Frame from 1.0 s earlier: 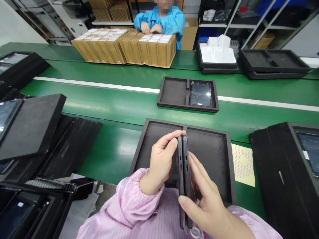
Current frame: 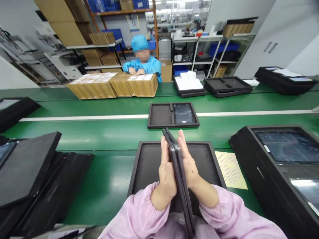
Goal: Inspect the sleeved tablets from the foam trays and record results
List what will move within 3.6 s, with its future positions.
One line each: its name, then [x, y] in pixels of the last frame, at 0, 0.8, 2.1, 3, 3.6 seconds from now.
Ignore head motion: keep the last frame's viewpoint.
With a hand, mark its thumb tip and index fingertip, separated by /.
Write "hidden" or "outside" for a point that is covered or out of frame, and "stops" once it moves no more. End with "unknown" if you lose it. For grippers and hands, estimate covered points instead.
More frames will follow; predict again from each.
gray tablet in clear sleeve: [181, 181] [187, 206] [172, 168] [174, 176] [176, 176]
gray tablet in clear sleeve: [176, 182] [180, 207] [168, 169] [170, 177] [172, 177]
right hand: [182, 161]/[178, 138] [179, 167]/[174, 145] [167, 145]/[165, 140] [168, 149]/[167, 140] [169, 152]/[167, 139]

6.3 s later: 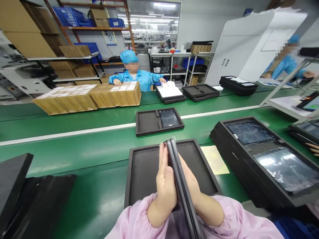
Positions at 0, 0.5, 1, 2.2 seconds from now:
gray tablet in clear sleeve: [185, 187] [191, 205] [175, 197] [170, 178]
gray tablet in clear sleeve: [180, 189] [185, 206] [170, 195] hidden
left hand: [167, 165]/[165, 146] [169, 163]/[168, 145] [170, 162]/[177, 160] [163, 208]/[163, 193]
right hand: [180, 163]/[171, 147] [179, 162]/[172, 148] [174, 168]/[164, 169] [170, 238]/outside

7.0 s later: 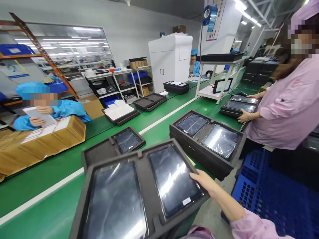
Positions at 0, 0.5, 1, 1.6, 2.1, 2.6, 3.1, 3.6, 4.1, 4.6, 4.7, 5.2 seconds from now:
gray tablet in clear sleeve: [173, 178] [192, 160] [213, 140] stops
gray tablet in clear sleeve: [114, 204] [161, 155] [195, 119] stops
black two-slot foam tray: [145, 193] [173, 160] [199, 130] stops

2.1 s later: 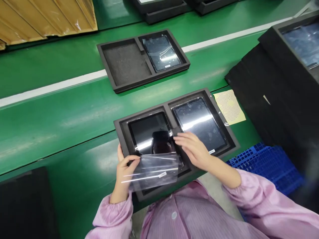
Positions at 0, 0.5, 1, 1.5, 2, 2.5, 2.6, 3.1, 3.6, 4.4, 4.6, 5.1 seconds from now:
gray tablet in clear sleeve: [154, 145] [154, 145] [154, 145] [154, 145] [154, 145] [154, 145] [154, 145] [154, 145] [155, 154] [160, 191] [160, 207] [165, 205]
gray tablet in clear sleeve: [200, 126] [200, 126] [200, 126] [200, 126] [200, 126] [200, 126] [200, 126] [207, 128] [153, 149] [163, 190] [164, 205] [171, 206]
left hand: [138, 157]/[137, 157] [137, 142]/[114, 129] [133, 139]/[109, 131] [189, 143]/[189, 135] [181, 136]/[176, 127] [179, 136]/[187, 132] [181, 136]/[187, 134] [201, 127]/[196, 131] [139, 150]/[134, 143] [143, 234]/[132, 204] outside/[139, 209] outside/[143, 208]
right hand: [182, 158]/[171, 159] [164, 147]/[166, 149] [181, 184]/[175, 174] [196, 100]/[195, 103] [224, 136]/[214, 123] [209, 95]/[206, 98] [219, 95]/[215, 102] [223, 123]/[219, 117] [164, 142]/[169, 141] [188, 201]/[178, 166] [205, 218]/[191, 179] [203, 209]/[190, 181]

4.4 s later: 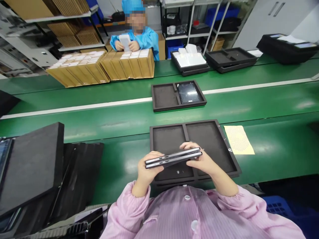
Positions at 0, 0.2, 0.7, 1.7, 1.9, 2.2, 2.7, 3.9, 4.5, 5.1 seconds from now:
gray tablet in clear sleeve: [173, 155] [173, 158] [175, 161] [171, 155] [171, 153] [171, 153] [170, 152] [172, 153] [171, 140] [170, 142]
gray tablet in clear sleeve: [174, 161] [174, 165] [177, 168] [175, 156] [175, 154] [175, 154] [174, 153] [175, 153] [174, 140] [174, 142]
left hand: [164, 166]/[159, 158] [164, 172]/[162, 160] [163, 177]/[163, 163] [165, 129]/[164, 124] [165, 129]/[164, 124] [165, 129]/[164, 124] [166, 133]/[164, 124] [171, 156]/[167, 143] [159, 109]/[168, 109] [162, 131]/[162, 123]
right hand: [186, 164]/[184, 151] [191, 164]/[190, 154] [192, 166]/[189, 156] [166, 129]/[164, 124] [166, 129]/[165, 125] [165, 129]/[165, 125] [167, 134]/[165, 125] [177, 154]/[172, 141] [166, 118]/[163, 114] [172, 129]/[169, 120]

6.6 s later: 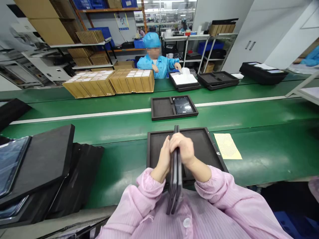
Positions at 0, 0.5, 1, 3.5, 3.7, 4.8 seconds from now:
gray tablet in clear sleeve: [173, 173] [164, 145] [167, 151] [190, 142] [190, 142] [201, 148]
gray tablet in clear sleeve: [178, 173] hidden hidden [173, 148] [165, 151] [163, 154]
left hand: [167, 142]/[176, 148] [166, 165]/[165, 159] [167, 173]/[166, 165] [161, 176]/[164, 168] [158, 169]/[160, 162] unknown
right hand: [183, 135]/[171, 147] [182, 125]/[182, 128] [147, 229]/[158, 229] unknown

